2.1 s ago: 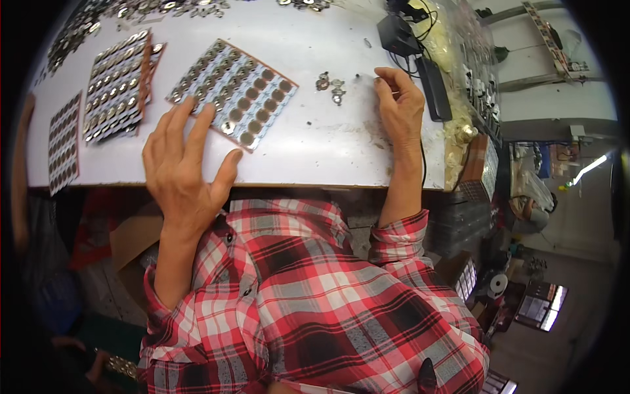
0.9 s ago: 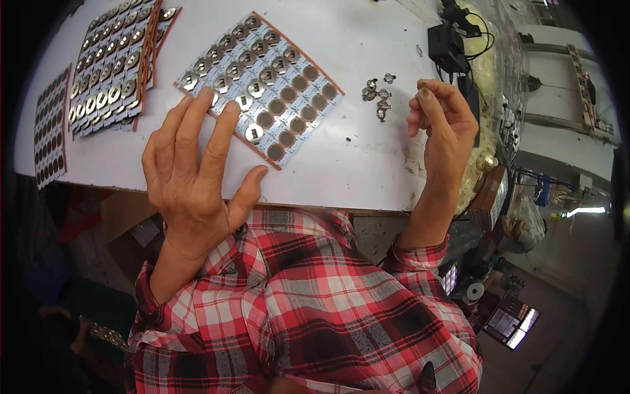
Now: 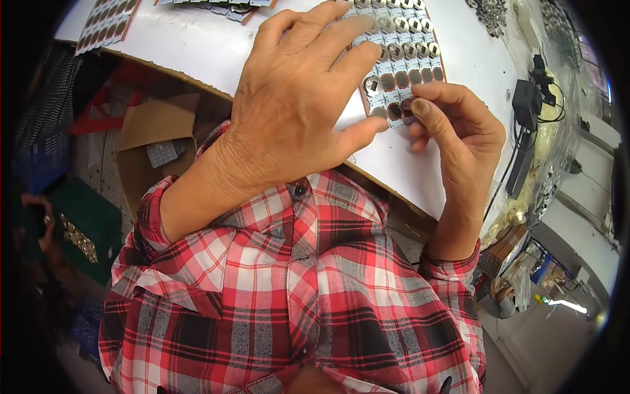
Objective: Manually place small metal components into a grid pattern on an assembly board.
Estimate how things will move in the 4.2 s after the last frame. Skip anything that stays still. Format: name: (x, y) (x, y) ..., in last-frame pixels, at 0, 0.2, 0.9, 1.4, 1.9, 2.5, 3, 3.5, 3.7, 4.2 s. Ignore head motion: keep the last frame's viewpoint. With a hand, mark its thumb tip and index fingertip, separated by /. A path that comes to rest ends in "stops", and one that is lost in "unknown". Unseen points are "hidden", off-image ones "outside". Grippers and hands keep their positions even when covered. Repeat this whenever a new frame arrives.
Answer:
round silver metal clip: (409, 102) (408, 87) (391, 85) (386, 86) stops
round silver metal clip: hidden hidden hidden hidden (476, 91) (453, 84) (426, 88) (390, 87) stops
left hand: (350, 110)/(360, 43) (351, 103)/(361, 38) (346, 108)/(359, 41) (345, 119)/(366, 51) (348, 122)/(377, 57) (350, 124)/(376, 58) (350, 127)/(385, 71) (356, 130)/(378, 81) (357, 130)/(378, 80) (358, 142)/(377, 81)
right hand: (419, 104)/(416, 87) (413, 87)/(411, 78) (403, 95)/(396, 77) (419, 89)/(417, 74) (481, 100)/(479, 79) (453, 91)/(458, 81) (435, 93)/(429, 74) (418, 96)/(405, 80) (418, 96)/(411, 75) (414, 97)/(423, 67)

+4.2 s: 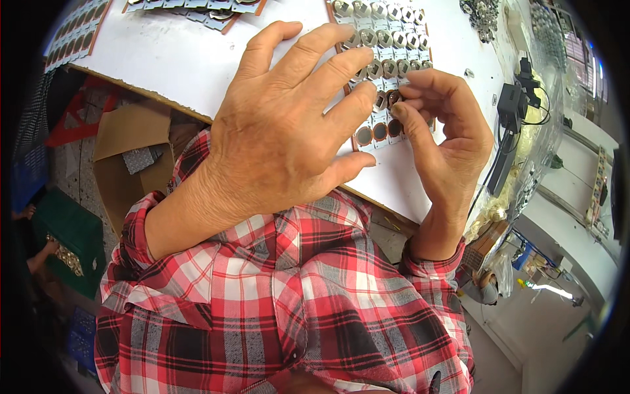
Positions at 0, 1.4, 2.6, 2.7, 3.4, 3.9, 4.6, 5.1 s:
round silver metal clip: (380, 100) (390, 92) stops
round silver metal clip: hidden (441, 87) (399, 87) (400, 87) (405, 88) stops
round silver metal clip: hidden hidden hidden hidden (465, 109) (421, 87) (418, 88) (418, 83)
left hand: (345, 154)/(367, 94) (346, 145)/(356, 89) (334, 138)/(359, 82) (333, 138)/(358, 82) (336, 138)/(357, 82) (339, 144)/(359, 83) (344, 148)/(371, 86) (335, 142)/(364, 83)
right hand: (403, 105)/(414, 76) (444, 86)/(442, 65) (405, 92)/(404, 80) (406, 93)/(404, 79) (470, 106)/(469, 109) (428, 87)/(428, 73) (417, 90)/(418, 79) (461, 93)/(459, 80)

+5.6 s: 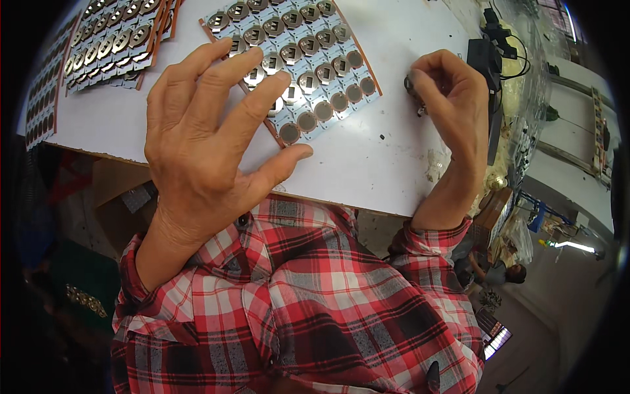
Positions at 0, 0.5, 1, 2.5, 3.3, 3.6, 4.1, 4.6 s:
round silver metal clip: (409, 82) (417, 74) (411, 58) (390, 52) (368, 58) (365, 57) (358, 60) (368, 27)
left hand: (274, 147)/(280, 81) (277, 148)/(280, 83) (289, 145)/(307, 77) (288, 134)/(313, 76) (288, 133)/(312, 75) (289, 136)/(312, 75) (296, 139)/(313, 72) (287, 131)/(306, 67)
right hand: (414, 76)/(415, 67) (420, 77)/(418, 67) (416, 62)/(411, 46) (401, 53)/(396, 43) (374, 58)/(370, 45) (375, 56)/(371, 43) (364, 60)/(364, 48) (460, 53)/(458, 43)

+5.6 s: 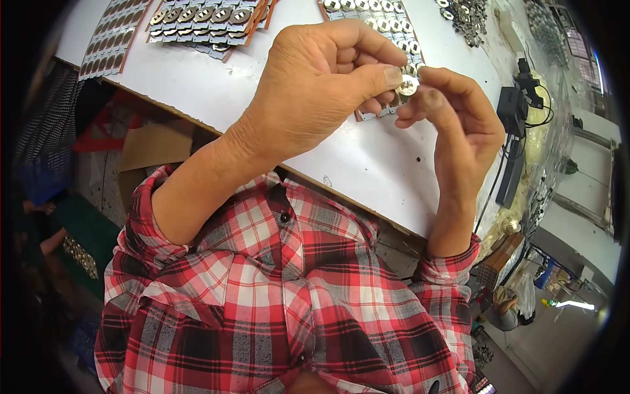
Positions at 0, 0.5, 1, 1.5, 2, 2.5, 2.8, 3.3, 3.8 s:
round silver metal clip: (407, 86) (405, 92) (400, 103) (403, 99) (382, 101) (374, 102) (372, 102) (368, 107) (368, 107)
left hand: (396, 75)/(402, 64) (377, 41)/(395, 24) (369, 74)/(381, 41) (364, 78)/(381, 41) (364, 81)/(382, 43) (363, 74)/(381, 39) (364, 75)/(389, 40) (369, 101)/(410, 50) (369, 96)/(406, 45)
right hand: (426, 94)/(425, 69) (412, 93)/(405, 76) (410, 103)/(408, 91) (412, 96)/(412, 86) (392, 103)/(389, 83) (385, 109)/(384, 94) (390, 108)/(384, 93) (447, 102)/(450, 100) (455, 100)/(452, 98)

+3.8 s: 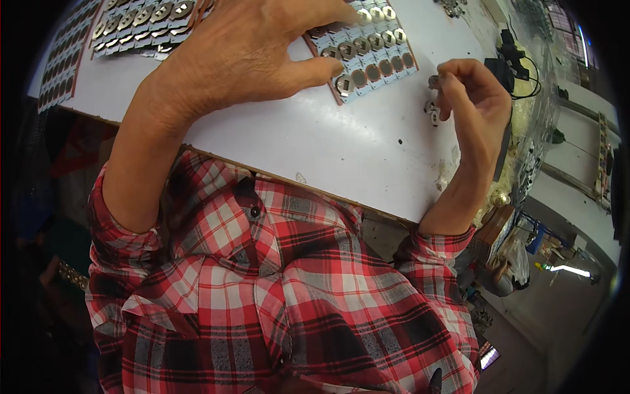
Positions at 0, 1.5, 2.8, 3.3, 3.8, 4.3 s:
round silver metal clip: (434, 82) (356, 87) stops
round silver metal clip: hidden (421, 105) (409, 79) (394, 90) (369, 82) (375, 79)
left hand: (340, 79)/(381, 18) (325, 60)/(350, 10) (341, 64)/(368, 8) (337, 66)/(370, 20) (338, 68)/(367, 18) (337, 64)/(355, 17)
right hand: (439, 75)/(434, 73) (432, 106)/(436, 104) (418, 78)/(411, 76) (405, 90)/(396, 78) (389, 84)/(378, 72) (384, 81)/(382, 64)

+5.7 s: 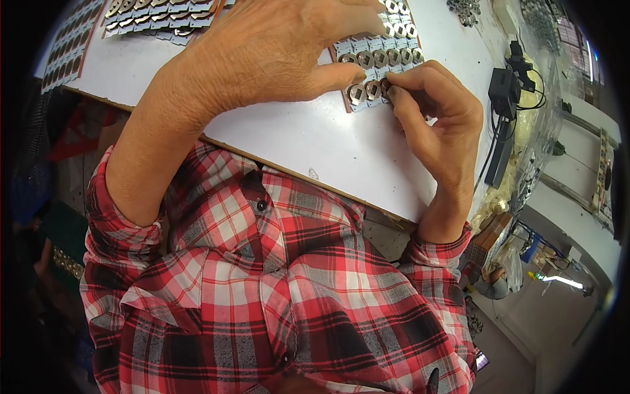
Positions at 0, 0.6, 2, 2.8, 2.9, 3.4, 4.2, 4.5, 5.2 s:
round silver metal clip: hidden (425, 108) (407, 88) (400, 83) (399, 82) (400, 83) (400, 82) (387, 88) (390, 82)
right hand: (398, 88)/(394, 76) (427, 114)/(429, 105) (416, 89)/(416, 85) (407, 82)/(403, 77) (406, 80)/(402, 76) (405, 84)/(400, 78) (405, 88)/(405, 83) (388, 94)/(391, 81) (444, 5)/(451, 0)

